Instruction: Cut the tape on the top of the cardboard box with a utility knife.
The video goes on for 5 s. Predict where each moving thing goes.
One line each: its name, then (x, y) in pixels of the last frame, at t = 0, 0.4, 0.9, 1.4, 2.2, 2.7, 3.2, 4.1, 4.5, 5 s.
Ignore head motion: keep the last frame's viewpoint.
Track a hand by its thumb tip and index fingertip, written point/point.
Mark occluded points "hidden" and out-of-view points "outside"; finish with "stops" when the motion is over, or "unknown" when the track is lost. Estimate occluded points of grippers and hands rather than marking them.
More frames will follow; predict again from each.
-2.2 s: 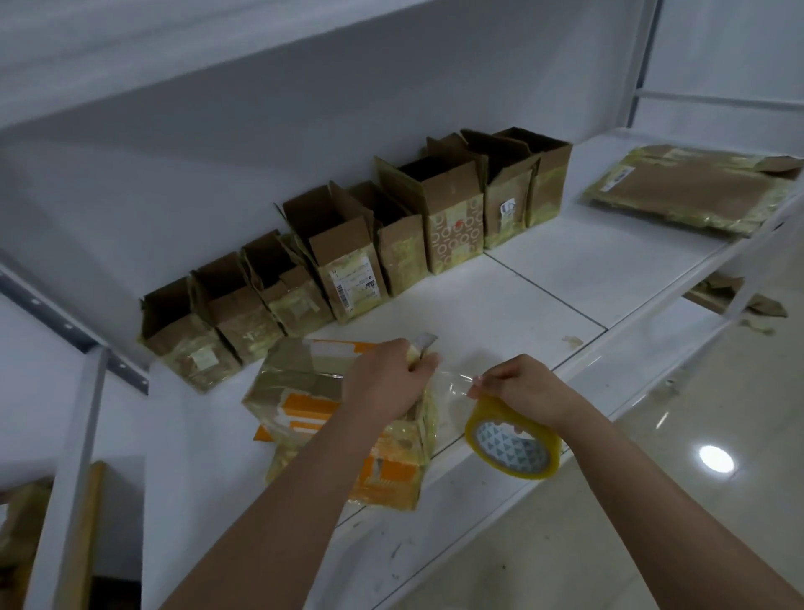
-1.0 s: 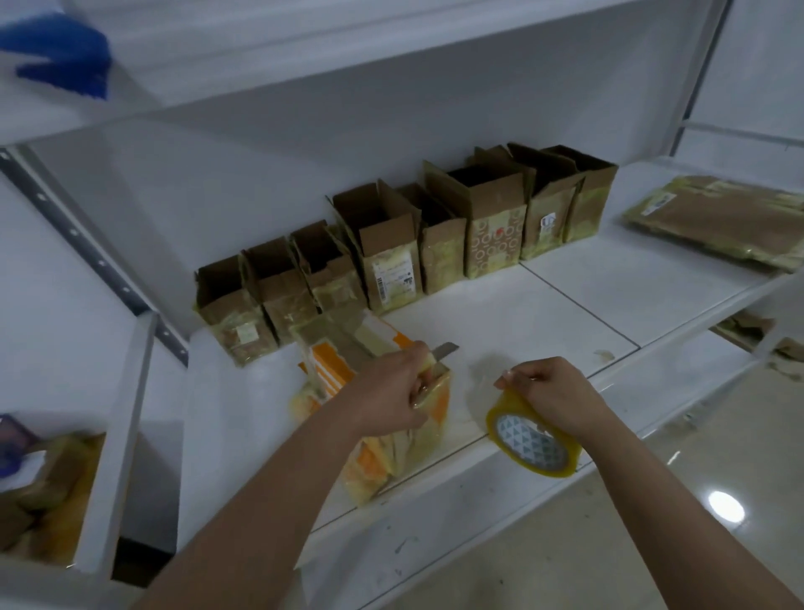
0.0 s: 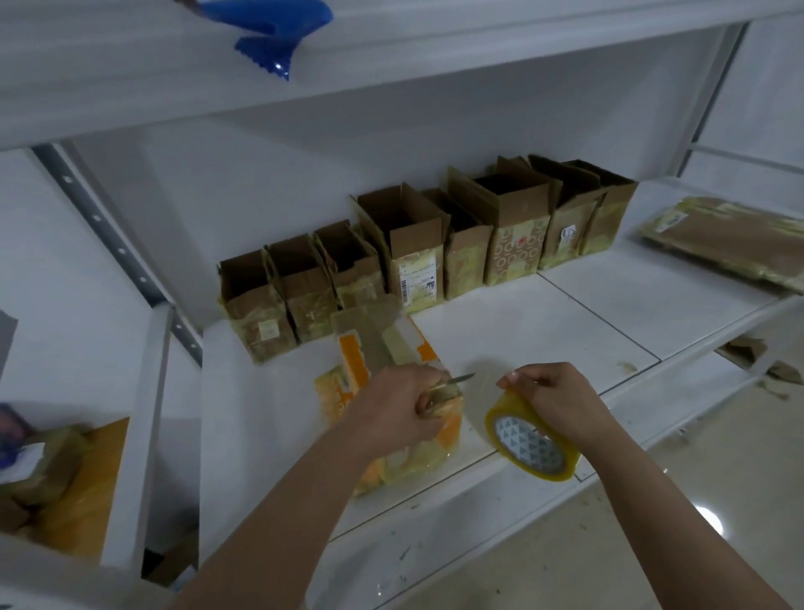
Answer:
orange and brown cardboard box: (387, 384) (354, 388) (359, 386) (359, 386) (359, 386) (359, 386) (347, 393) (346, 376) (351, 380) (362, 380)
yellowish packing tape roll: (531, 439) (483, 425) (478, 428) (489, 417) (484, 455) (486, 471) (458, 474) (459, 474) (463, 463) (510, 466)
yellow utility knife: (442, 390) (363, 393) (392, 351) (313, 362) (277, 398) (280, 420) (282, 441) (399, 378) (392, 369) (422, 412)
left hand: (444, 418)/(451, 386) (397, 436)/(392, 391) (437, 354)/(427, 367) (341, 357)/(335, 378) (301, 396)/(292, 425) (303, 414)/(299, 442) (307, 433)/(301, 451) (399, 368)/(400, 406) (394, 364)/(398, 395) (419, 405)/(408, 439)
right hand: (509, 370)/(496, 388) (450, 355)/(438, 372) (440, 357)/(433, 387) (468, 352)/(459, 357) (429, 400)/(454, 401) (425, 414)/(455, 413) (403, 419)/(431, 425) (403, 418)/(426, 428) (450, 427)/(439, 414) (449, 420)/(451, 427)

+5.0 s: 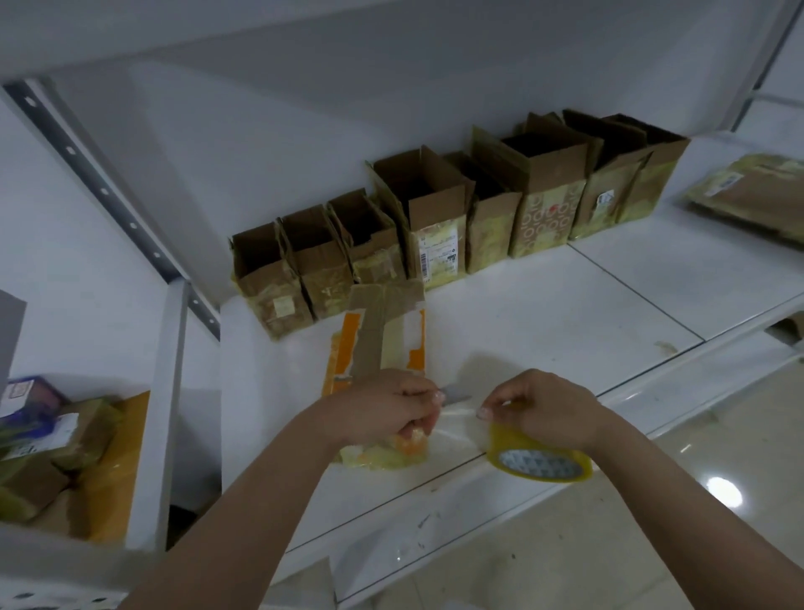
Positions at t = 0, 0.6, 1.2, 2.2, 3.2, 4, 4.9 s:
orange and brown cardboard box: (381, 367) (385, 367) (386, 366) (409, 405) (398, 387) (398, 387) (410, 394)
yellowish packing tape roll: (538, 455) (547, 479) (558, 459) (581, 403) (536, 415) (545, 422) (523, 449)
yellow utility knife: (445, 399) (421, 355) (420, 323) (508, 361) (447, 333) (283, 401) (342, 437)
left hand: (441, 392)/(430, 427) (430, 371)/(421, 388) (451, 356)/(393, 324) (518, 396)/(483, 352) (510, 340)/(479, 357) (317, 392)/(301, 433) (363, 428)/(369, 465)
right hand: (473, 405)/(474, 413) (491, 409)/(495, 427) (510, 388)/(511, 404) (568, 325)/(556, 337) (494, 339)/(477, 346) (469, 370)/(487, 360) (460, 405)/(480, 404)

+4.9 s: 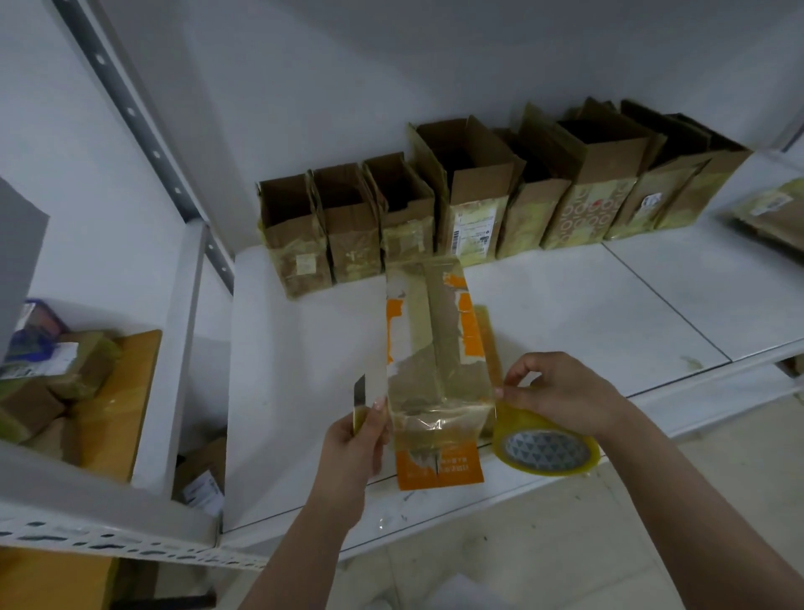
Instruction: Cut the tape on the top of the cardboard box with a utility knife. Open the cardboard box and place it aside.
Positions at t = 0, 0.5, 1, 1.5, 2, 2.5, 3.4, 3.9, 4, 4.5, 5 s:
yellowish packing tape roll: (544, 443) (552, 445) (557, 440) (612, 444) (636, 458) (632, 439) (579, 335) (554, 345) (553, 345) (558, 357) (579, 362)
yellow utility knife: (361, 405) (334, 382) (493, 340) (519, 380) (530, 392) (524, 369) (511, 320) (340, 326) (328, 337) (307, 384) (287, 407)
left hand: (384, 399)/(384, 437) (366, 374)/(357, 402) (486, 338)/(483, 379) (507, 373)/(495, 406) (518, 379)/(491, 406) (500, 385)/(483, 361) (540, 329)/(547, 345) (339, 336)/(349, 321) (327, 346)/(333, 331) (306, 398)/(307, 376) (413, 392)/(418, 369)
right hand: (485, 390)/(503, 391) (491, 386)/(504, 392) (522, 399)/(516, 392) (538, 386)/(529, 396) (558, 384)/(556, 399) (569, 363)/(558, 377) (562, 308)/(564, 279) (553, 332)/(551, 322) (553, 333)/(550, 324) (541, 342)/(547, 316) (465, 379)/(449, 363)

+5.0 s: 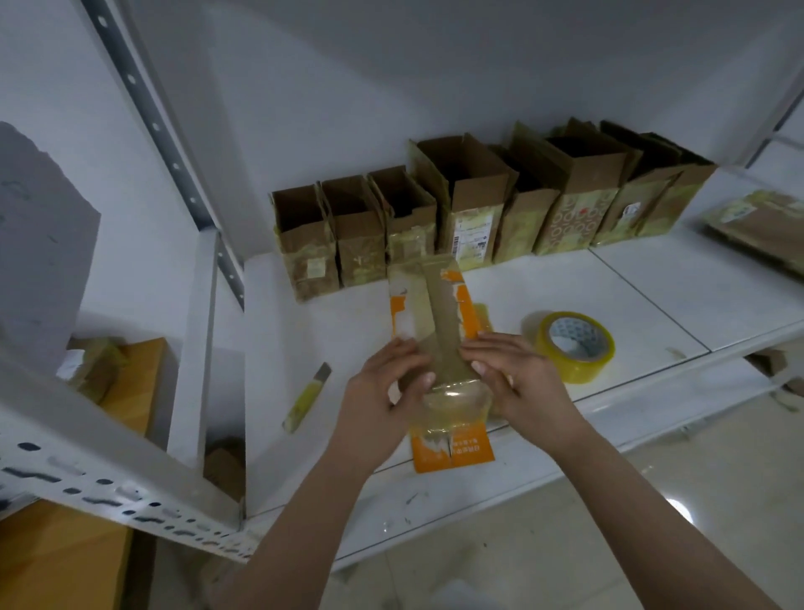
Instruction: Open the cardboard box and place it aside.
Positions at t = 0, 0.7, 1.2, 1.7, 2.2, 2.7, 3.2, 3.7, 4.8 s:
orange and brown cardboard box: (440, 358) (445, 357) (448, 357) (481, 353) (494, 307) (505, 323) (503, 334) (480, 329) (498, 344)
left hand: (430, 376)/(433, 356) (446, 393)/(440, 364) (443, 393)/(439, 364) (463, 322)/(461, 289) (481, 288)/(479, 254) (430, 231)/(445, 205) (478, 245)/(483, 240) (431, 246)/(447, 252) (480, 274)/(489, 266)
right hand: (476, 365)/(460, 351) (468, 392)/(470, 358) (474, 386)/(471, 357) (491, 316)/(495, 288) (523, 282)/(529, 270) (525, 263)/(527, 245) (510, 263)/(514, 244) (564, 237)/(527, 216) (514, 271)/(513, 279)

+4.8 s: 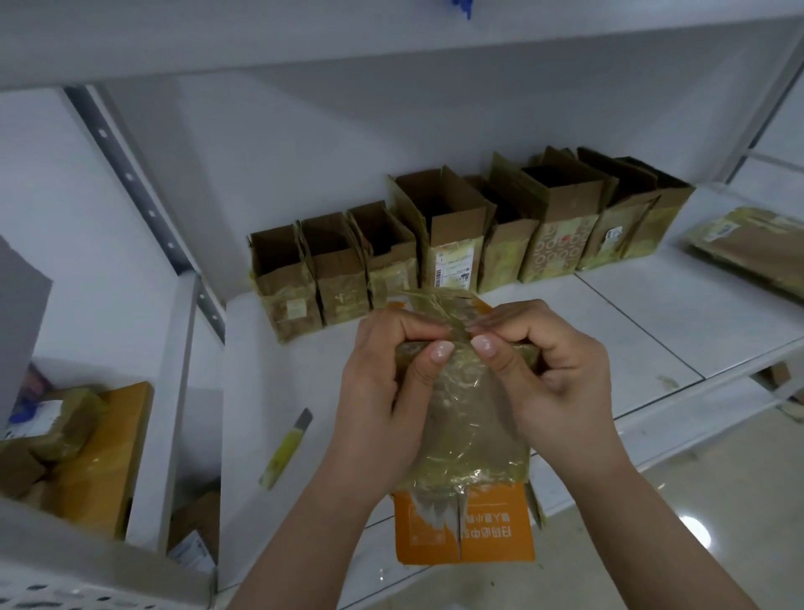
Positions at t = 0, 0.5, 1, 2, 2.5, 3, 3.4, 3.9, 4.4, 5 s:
orange and brown cardboard box: (461, 415) (433, 410) (437, 476) (443, 381) (448, 371) (449, 359) (451, 359) (456, 365) (451, 383) (454, 385)
left hand: (441, 337)/(450, 328) (399, 317)/(421, 326) (365, 297)/(383, 329) (427, 394)/(421, 362) (454, 415)/(448, 381) (460, 390)/(448, 360) (445, 373)/(445, 350) (443, 358)/(431, 326) (410, 327)/(430, 317) (406, 336)/(433, 328)
right hand: (477, 331)/(477, 339) (481, 350)/(460, 323) (492, 493)/(447, 333) (475, 395)/(486, 366) (469, 420)/(476, 376) (477, 379)/(482, 353) (485, 374)/(485, 351) (479, 352)/(492, 325) (479, 349)/(486, 330) (491, 346)/(487, 322)

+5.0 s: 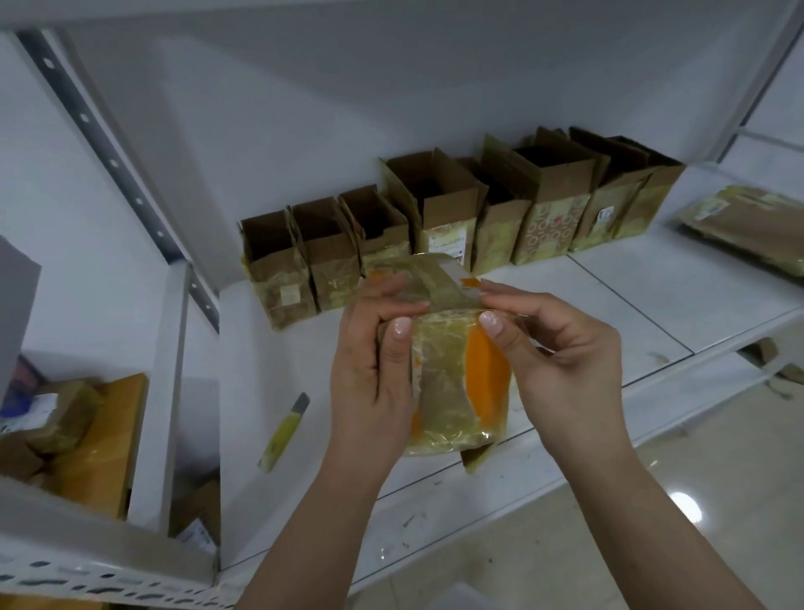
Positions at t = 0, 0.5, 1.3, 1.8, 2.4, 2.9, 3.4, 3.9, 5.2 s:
orange and brown cardboard box: (446, 358) (463, 362) (466, 359) (456, 357) (435, 356) (426, 359) (389, 309) (420, 309) (421, 378)
left hand: (397, 311)/(424, 303) (370, 294)/(409, 283) (390, 307)/(420, 297) (407, 314)/(434, 307) (410, 333)/(425, 319) (398, 331)/(420, 332) (303, 219)/(339, 241) (312, 218)/(344, 228) (372, 377)/(352, 358)
right hand: (482, 319)/(478, 296) (539, 290)/(494, 255) (511, 312)/(499, 280) (479, 323)/(474, 301) (443, 337)/(443, 326) (424, 345)/(420, 331) (451, 409)/(464, 293) (508, 335)/(509, 328) (479, 368)/(503, 391)

